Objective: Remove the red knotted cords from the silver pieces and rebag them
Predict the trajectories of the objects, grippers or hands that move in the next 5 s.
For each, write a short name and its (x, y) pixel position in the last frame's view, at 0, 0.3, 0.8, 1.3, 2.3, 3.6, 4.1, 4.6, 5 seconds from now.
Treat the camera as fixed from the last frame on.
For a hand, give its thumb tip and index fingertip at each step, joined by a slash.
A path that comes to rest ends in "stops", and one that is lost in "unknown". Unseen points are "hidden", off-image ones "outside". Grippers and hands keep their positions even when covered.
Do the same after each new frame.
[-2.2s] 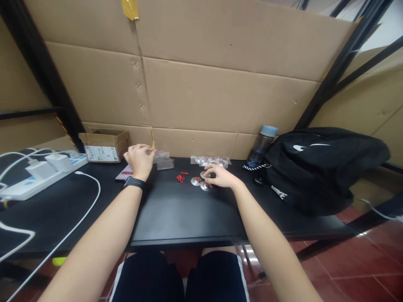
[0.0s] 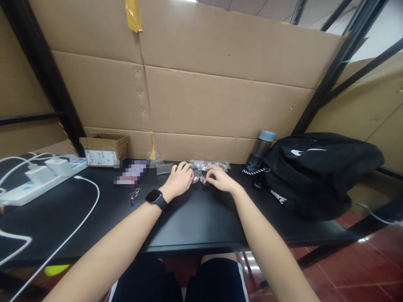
round silver piece: (203, 180) (199, 171) (198, 172) (198, 174) (198, 175) (204, 177) (203, 180) stops
left hand: (192, 176)/(192, 178) (193, 171)/(193, 173) (195, 171)/(194, 173) (195, 172)/(195, 173) (195, 173)/(194, 173) (189, 181)/(191, 182) (183, 185)/(193, 185) (182, 186)/(197, 187) (182, 187)/(196, 188)
right hand: (207, 179)/(207, 180) (204, 171)/(204, 172) (201, 172)/(202, 172) (200, 173)/(202, 173) (198, 176)/(196, 167) (202, 183)/(197, 173) (204, 186)/(197, 177) (203, 189)/(199, 181) (201, 190)/(199, 182)

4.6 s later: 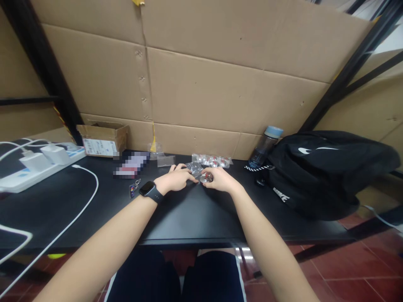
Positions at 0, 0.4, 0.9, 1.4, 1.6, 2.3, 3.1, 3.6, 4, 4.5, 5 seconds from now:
small clear zip bag: (195, 171) (195, 172) (197, 176) (197, 178) (197, 178) (198, 180) (199, 180) (199, 181) (199, 181) (198, 179) (197, 177)
round silver piece: (205, 178) (206, 177) (202, 180) (202, 178) (202, 176) (200, 174) (199, 175) stops
left hand: (183, 180)/(198, 182) (183, 181)/(198, 183) (183, 182)/(196, 189) (182, 182)/(195, 191) (181, 183)/(195, 191) (182, 183)/(195, 190) (182, 183)/(195, 190) (185, 177)/(195, 183) (187, 181)/(191, 174) (190, 177)/(190, 177) (188, 177)/(188, 179)
right hand: (205, 184)/(201, 176) (203, 185)/(201, 177) (205, 189)/(200, 179) (202, 186)/(199, 174) (200, 185)/(199, 174) (201, 178)/(201, 169) (200, 176)/(202, 175) (198, 179)/(198, 171) (208, 178)/(204, 175) (205, 181)/(205, 178) (205, 180)/(206, 179)

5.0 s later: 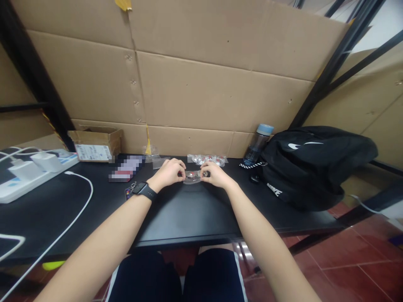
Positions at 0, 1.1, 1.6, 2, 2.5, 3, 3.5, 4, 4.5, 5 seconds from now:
left hand: (184, 178)/(184, 179) (184, 178)/(183, 178) (186, 175)/(183, 176) (186, 172)/(183, 175) (184, 172)/(182, 174) (187, 175)/(193, 175) (191, 180)/(192, 175) (188, 180)/(190, 174) (188, 174)/(191, 163) (190, 175)/(194, 163)
right hand: (201, 180)/(201, 178) (200, 178)/(201, 178) (200, 175)/(200, 176) (200, 172)/(201, 176) (198, 173)/(201, 168) (197, 174)/(195, 169) (197, 172)/(194, 172) (203, 178)/(198, 170) (201, 183)/(198, 170) (195, 176)/(194, 170)

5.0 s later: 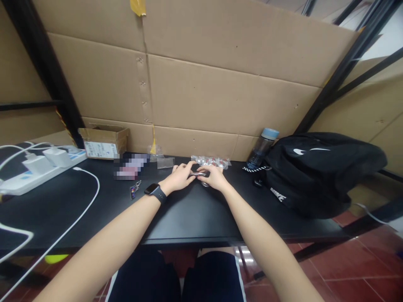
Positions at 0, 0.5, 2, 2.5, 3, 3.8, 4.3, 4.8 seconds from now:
small clear zip bag: (198, 174) (201, 168) (201, 170) (198, 165) stops
left hand: (194, 176)/(198, 164) (191, 173)/(197, 167) (193, 181)/(197, 172) (194, 180)/(196, 176) (190, 177)/(191, 177) (186, 176)/(192, 174) stops
right hand: (199, 177)/(198, 172) (201, 172)/(203, 164) (207, 172)/(203, 171) (198, 178)/(198, 177) (190, 181)/(191, 177) (192, 181)/(191, 174) stops

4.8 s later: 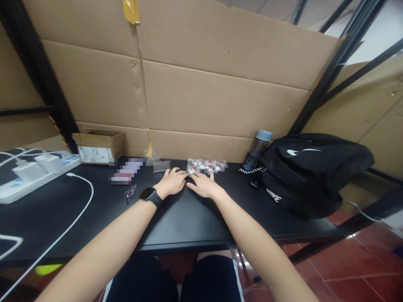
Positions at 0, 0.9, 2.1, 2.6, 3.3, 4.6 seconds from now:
round silver piece: hidden (203, 185) (206, 179) (206, 178) (206, 178) (201, 173)
red knotted cord: hidden (178, 176) (176, 179) hidden hidden (188, 172)
left hand: (185, 180)/(190, 175) (168, 172)/(178, 172) (173, 180)/(177, 180) (177, 179)/(177, 182) (182, 174)/(183, 176) (189, 175)/(188, 169)
right hand: (187, 183)/(187, 176) (200, 179)/(198, 171) (204, 184)/(203, 178) (204, 183)/(203, 178) (204, 183)/(203, 177) (198, 180)/(197, 169)

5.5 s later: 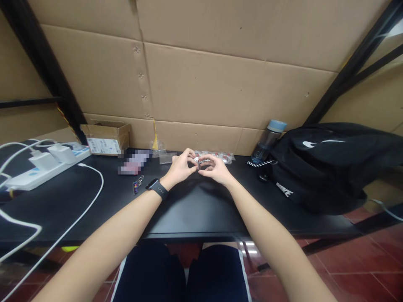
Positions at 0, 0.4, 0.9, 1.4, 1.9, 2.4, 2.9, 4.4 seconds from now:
round silver piece: (203, 165) (202, 165) (202, 165) (202, 165) (199, 164) (201, 164) (199, 166) (199, 174)
left hand: (197, 168)/(196, 158) (197, 168)/(196, 159) (197, 168)/(197, 159) (197, 168)/(196, 159) (197, 165)/(194, 158) (199, 167)/(196, 160) (201, 172)/(199, 159) (184, 169)/(193, 162)

